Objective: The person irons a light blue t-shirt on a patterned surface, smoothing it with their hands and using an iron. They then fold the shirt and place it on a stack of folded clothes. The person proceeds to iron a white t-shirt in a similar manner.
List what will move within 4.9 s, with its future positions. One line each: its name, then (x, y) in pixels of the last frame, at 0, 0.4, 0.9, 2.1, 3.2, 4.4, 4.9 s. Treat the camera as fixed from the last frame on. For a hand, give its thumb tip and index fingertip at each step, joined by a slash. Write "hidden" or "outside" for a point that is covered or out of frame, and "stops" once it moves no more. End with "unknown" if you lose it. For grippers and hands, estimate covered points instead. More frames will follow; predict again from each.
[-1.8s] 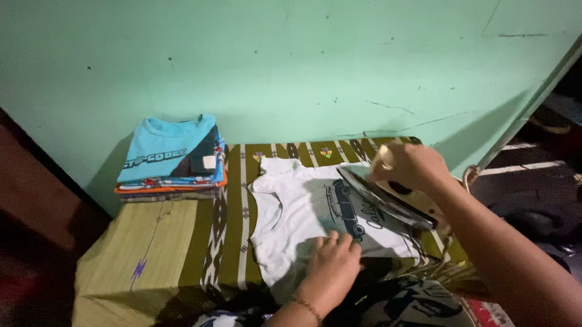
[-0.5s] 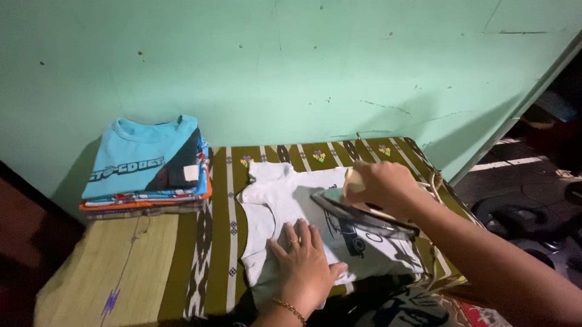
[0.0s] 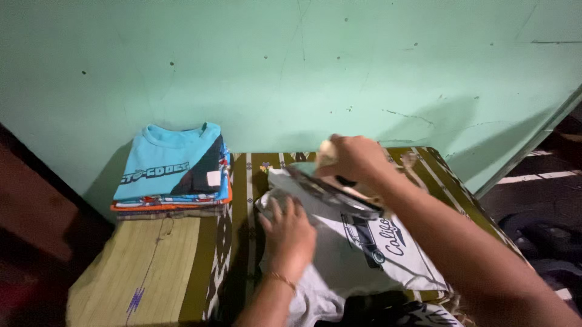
cream clothes iron: (338, 187) (313, 180) (326, 208) (387, 248) (408, 238) (373, 257) (361, 214)
white t-shirt with car print: (338, 238) (322, 242) (337, 241) stops
left hand: (315, 222)/(297, 199) (291, 229)/(269, 206) (290, 232)/(261, 199) (339, 276)/(305, 223) (331, 261)/(311, 224) (302, 243)/(301, 228) (318, 272)/(296, 225)
right hand: (319, 178)/(333, 149) (286, 175)/(298, 151) (303, 206)/(312, 174) (359, 239)/(376, 215) (387, 239)/(395, 209) (350, 268)/(349, 232) (336, 216)/(343, 180)

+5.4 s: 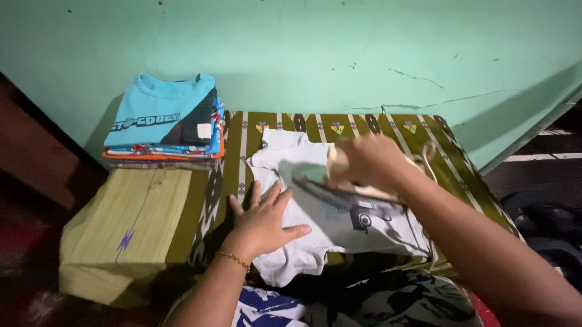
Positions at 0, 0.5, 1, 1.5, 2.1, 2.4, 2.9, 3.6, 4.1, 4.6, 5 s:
cream clothes iron: (356, 189) (378, 175) (382, 201) (327, 193) (410, 179) (349, 184) (411, 186) (458, 171) (381, 201) (361, 160) (416, 173)
left hand: (309, 233)/(288, 191) (308, 241)/(288, 190) (341, 304)/(344, 244) (330, 306)/(333, 262) (334, 231)/(334, 215) (292, 179)/(282, 154) (300, 181)/(288, 161) (407, 238)/(405, 238) (358, 259)/(361, 249) (354, 262)/(358, 257) (371, 270)/(377, 253)
right hand: (330, 178)/(340, 161) (352, 163)/(370, 143) (358, 201)/(367, 171) (305, 197)/(311, 160) (386, 145)/(407, 134) (344, 147)/(337, 135) (402, 143)/(404, 148) (452, 123)/(475, 119) (352, 195)/(366, 168) (337, 150)/(350, 120) (390, 147)/(407, 139)

